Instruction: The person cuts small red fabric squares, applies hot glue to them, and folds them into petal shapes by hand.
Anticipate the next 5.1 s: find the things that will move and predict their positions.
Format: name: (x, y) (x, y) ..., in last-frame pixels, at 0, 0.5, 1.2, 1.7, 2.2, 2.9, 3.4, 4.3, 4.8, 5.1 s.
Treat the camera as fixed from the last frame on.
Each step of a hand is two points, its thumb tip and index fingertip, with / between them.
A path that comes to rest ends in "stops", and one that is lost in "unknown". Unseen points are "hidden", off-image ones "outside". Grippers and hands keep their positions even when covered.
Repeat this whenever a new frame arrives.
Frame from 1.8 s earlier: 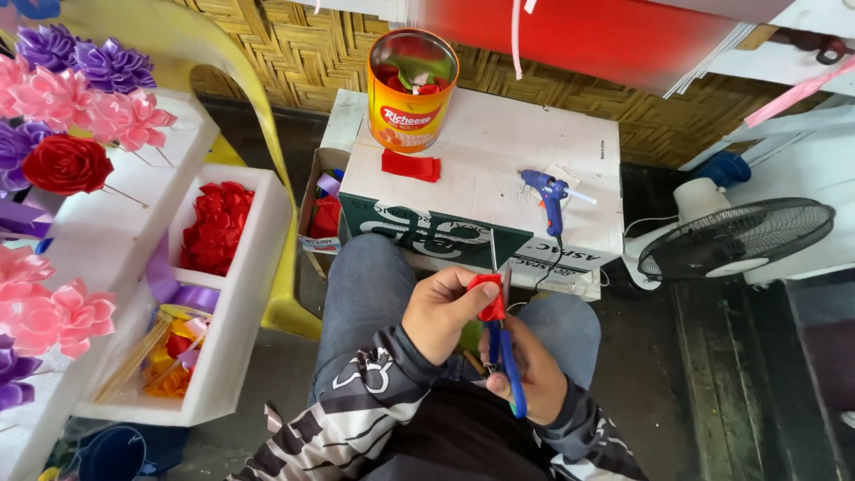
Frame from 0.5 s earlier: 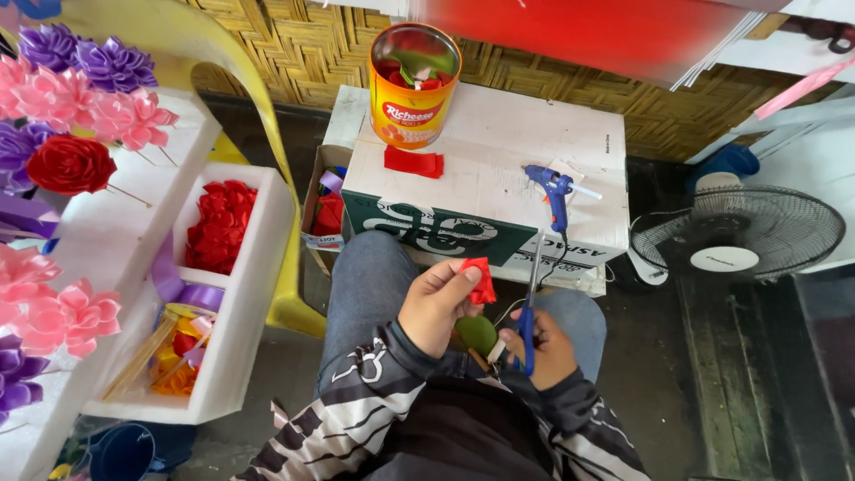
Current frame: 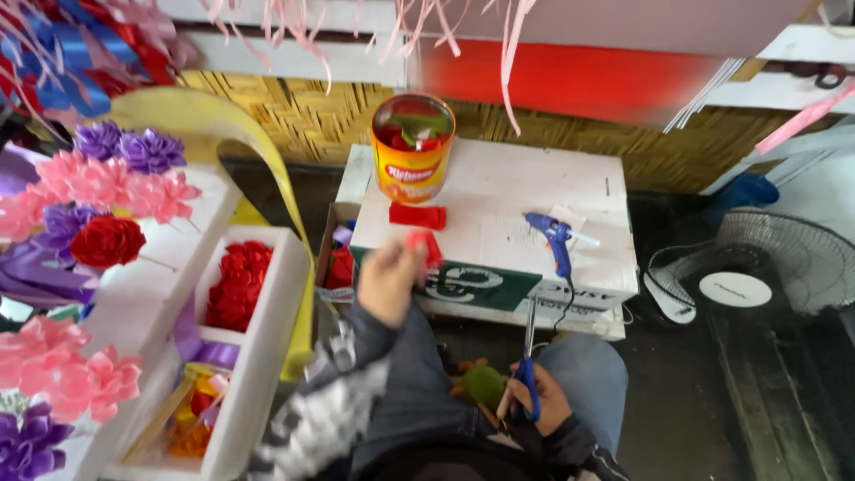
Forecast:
blue-handled scissors: (526, 361) (532, 354) (528, 358) (536, 382) (627, 259) (611, 247) stops
blue hot glue gun: (554, 237) (554, 237) (554, 237) (554, 237) (554, 237) (561, 235) (529, 230) stops
red fabric strip: hidden hidden (432, 209) (494, 241) (498, 247) (498, 244) (498, 250) stops
left hand: (421, 244)/(420, 267) (399, 145)/(405, 136) (415, 208)/(411, 201) (470, 231)/(482, 226) (495, 253)/(492, 235) (498, 258)/(492, 245) (495, 265)/(491, 247) stops
right hand: (511, 372)/(512, 363) (511, 372)/(513, 356) (513, 379)/(515, 360) (521, 400)/(532, 369) (626, 286)/(637, 269) (553, 255)/(571, 257) (522, 249)/(536, 263) (520, 243)/(535, 254) (526, 252)/(539, 261) (523, 253)/(540, 266)

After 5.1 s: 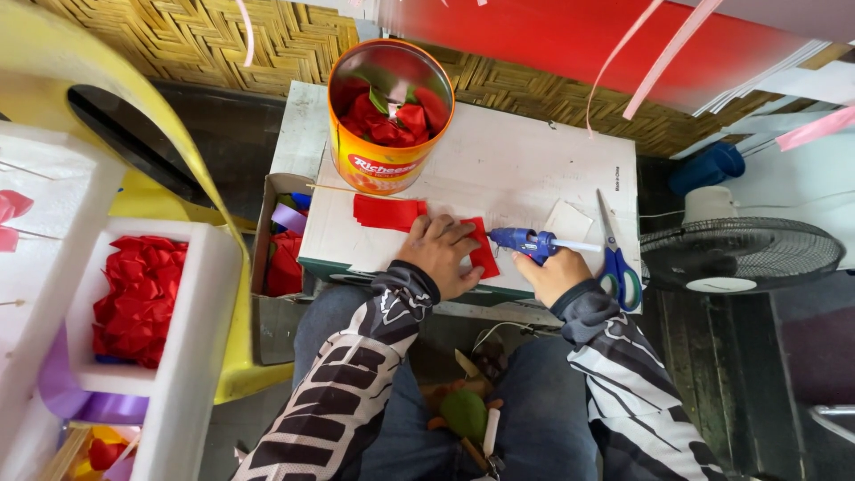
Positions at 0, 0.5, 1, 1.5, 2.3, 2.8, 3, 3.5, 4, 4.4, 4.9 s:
blue hot glue gun: (528, 243) (532, 253) (537, 265) (541, 276) (574, 272) (545, 230) (550, 236) stops
red fabric strip: (481, 249) (482, 248) (482, 249) (481, 250) (482, 249) (487, 253) (487, 253) (478, 249) (482, 258) (470, 249) (467, 265)
left hand: (477, 269)/(475, 244) (478, 269)/(475, 244) (476, 268)/(476, 244) (478, 268)/(477, 244) (477, 260)/(473, 232) (460, 238)/(455, 227) (459, 236)/(456, 230) (458, 235)/(454, 229) (468, 239)/(464, 230) (475, 251)/(466, 242) (469, 254)/(468, 262)
right hand: (516, 259)/(533, 273) (520, 270)/(539, 287) (526, 282)/(543, 300) (530, 284)/(550, 302) (553, 286)/(566, 300) (526, 237)/(544, 248) (519, 261)/(563, 236) (502, 260)/(496, 239) (474, 235)/(470, 228) (477, 225)/(481, 230) (482, 243)/(478, 234)

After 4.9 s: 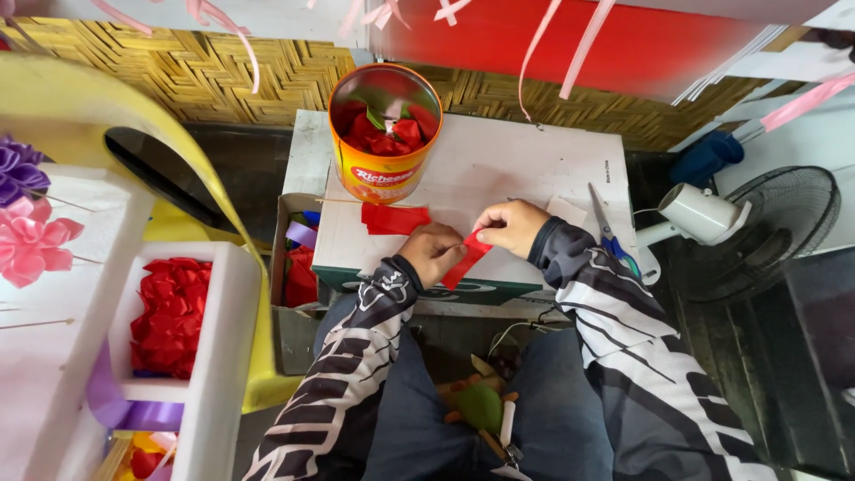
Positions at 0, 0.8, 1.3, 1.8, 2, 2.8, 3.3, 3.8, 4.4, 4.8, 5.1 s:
red fabric strip: (466, 259) (469, 263) (464, 267) (463, 268) (464, 268) (467, 268) (464, 270) (466, 271) (457, 272) (486, 292) (507, 309)
left hand: (466, 248)/(466, 256) (454, 255)/(468, 254) (453, 256)/(467, 256) (454, 259)/(463, 258) (454, 257)/(465, 255) (451, 258)/(472, 258) (450, 261)/(470, 259) (452, 259)/(470, 256) (470, 257)/(464, 254) (479, 289)/(466, 248) (502, 310)/(489, 262)
right hand: (478, 237)/(474, 230) (488, 256)/(480, 251) (486, 265)/(484, 264) (486, 267)/(482, 267) (488, 268)/(482, 268) (504, 275)/(491, 272) (498, 279)/(487, 278) (522, 282)/(510, 258) (475, 362)/(470, 352) (468, 355)/(484, 322) (495, 337)/(524, 296)

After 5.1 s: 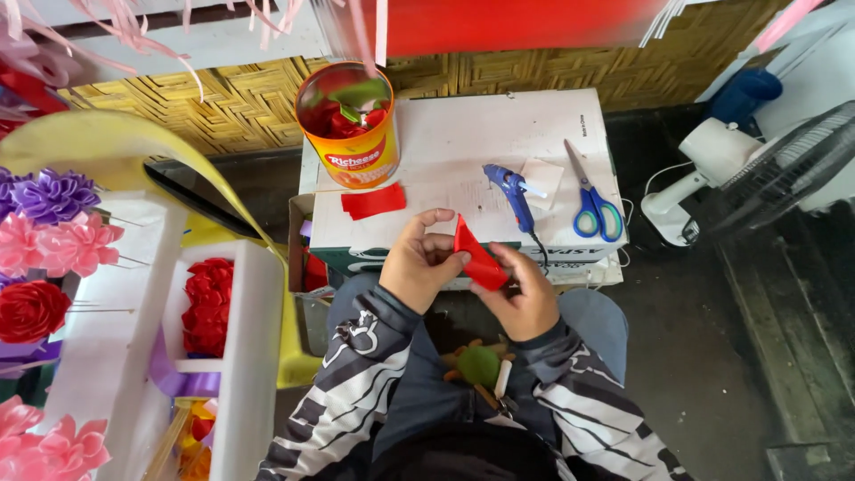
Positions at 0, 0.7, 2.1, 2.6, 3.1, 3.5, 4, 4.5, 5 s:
red fabric strip: (478, 258) (484, 245) (486, 240) (488, 242) (486, 238) (483, 228) (498, 233) (504, 232) (510, 235)
left hand: (470, 258)/(455, 216) (487, 261)/(465, 200) (495, 259)/(473, 188) (497, 260)/(474, 190) (499, 251)/(468, 183) (490, 253)/(461, 194) (491, 251)/(462, 199) (498, 253)/(465, 200) (502, 257)/(468, 199)
right hand: (471, 285)/(494, 245) (490, 272)/(502, 249) (505, 260)/(512, 261) (508, 257)/(516, 260) (515, 260)/(521, 263) (512, 268)/(517, 243) (498, 265)/(501, 261) (508, 259)/(514, 260) (507, 256)/(512, 253)

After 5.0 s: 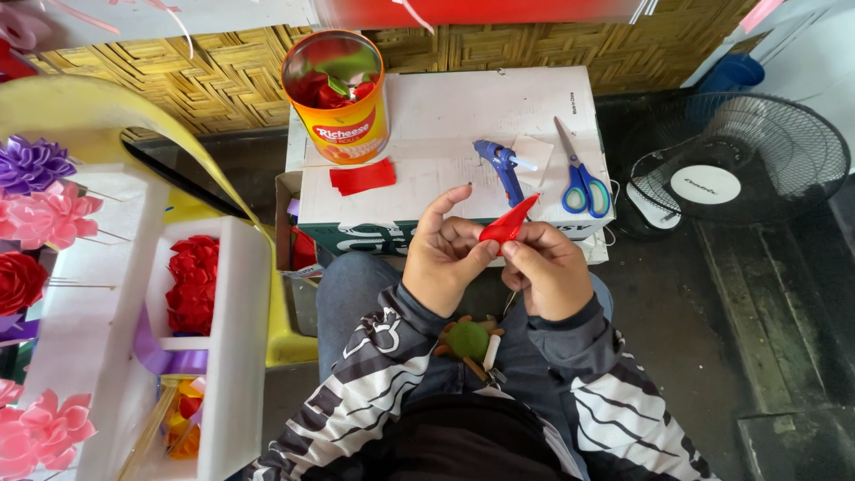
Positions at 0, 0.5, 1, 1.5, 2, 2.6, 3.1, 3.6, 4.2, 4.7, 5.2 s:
red fabric strip: (506, 223) (501, 223) (499, 244) (486, 257) (486, 253) (489, 256) (483, 270) (486, 264) (481, 258) (486, 259) (469, 250)
left hand: (499, 246)/(464, 187) (493, 242)/(463, 193) (496, 260)/(483, 216) (486, 241)/(492, 235) (478, 236)/(486, 229) (481, 246)/(487, 230) (476, 243)/(479, 247) (480, 245)/(483, 250) (477, 238)/(478, 238) (463, 242)/(471, 218) (471, 241)/(472, 245)
right hand: (504, 245)/(508, 242) (502, 242)/(505, 237) (523, 207)/(519, 206) (505, 235)/(500, 226) (515, 251)/(491, 241) (495, 249)/(496, 245) (487, 255)/(485, 261) (495, 257)/(493, 267) (504, 267)/(495, 252) (496, 265)/(499, 268) (588, 184)/(597, 170)

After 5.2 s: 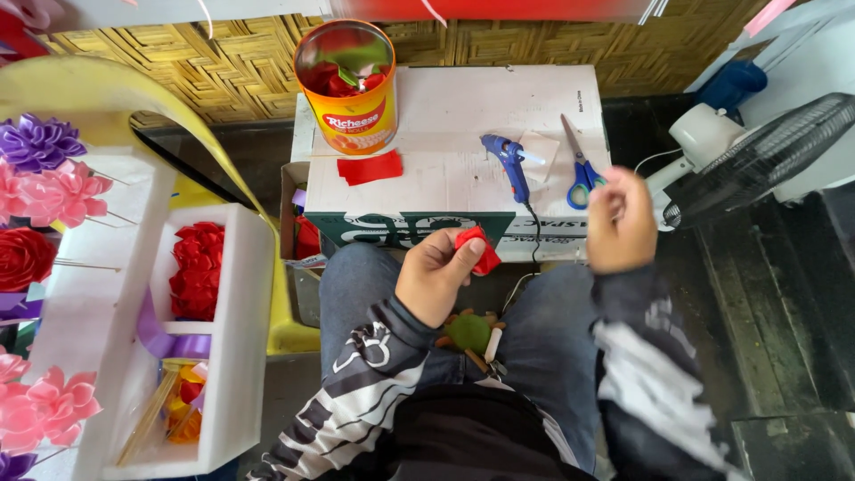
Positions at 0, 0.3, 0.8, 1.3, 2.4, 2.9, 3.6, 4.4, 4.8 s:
blue-handled scissors: (581, 163) (584, 167) (618, 193) (515, 350) (493, 311) (470, 338) (472, 320) (468, 336) (466, 331)
red fabric strip: (478, 250) (476, 263) (467, 270) (474, 284) (465, 277) (471, 281) (464, 277) stops
left hand: (481, 241)/(482, 245) (479, 253)/(480, 256) (469, 260)/(467, 269) (480, 273)/(478, 286) (476, 268)/(471, 268) (474, 273)/(474, 282) (474, 268)/(469, 268) (466, 269)/(466, 281) (462, 270)/(459, 268)
right hand: (597, 188)/(606, 175) (587, 197)/(595, 191) (615, 197)/(614, 198) (530, 410)/(508, 315) (501, 344)/(493, 290) (496, 378)/(475, 315) (484, 364)/(482, 308) (496, 375)/(473, 318) (495, 372)/(473, 317)

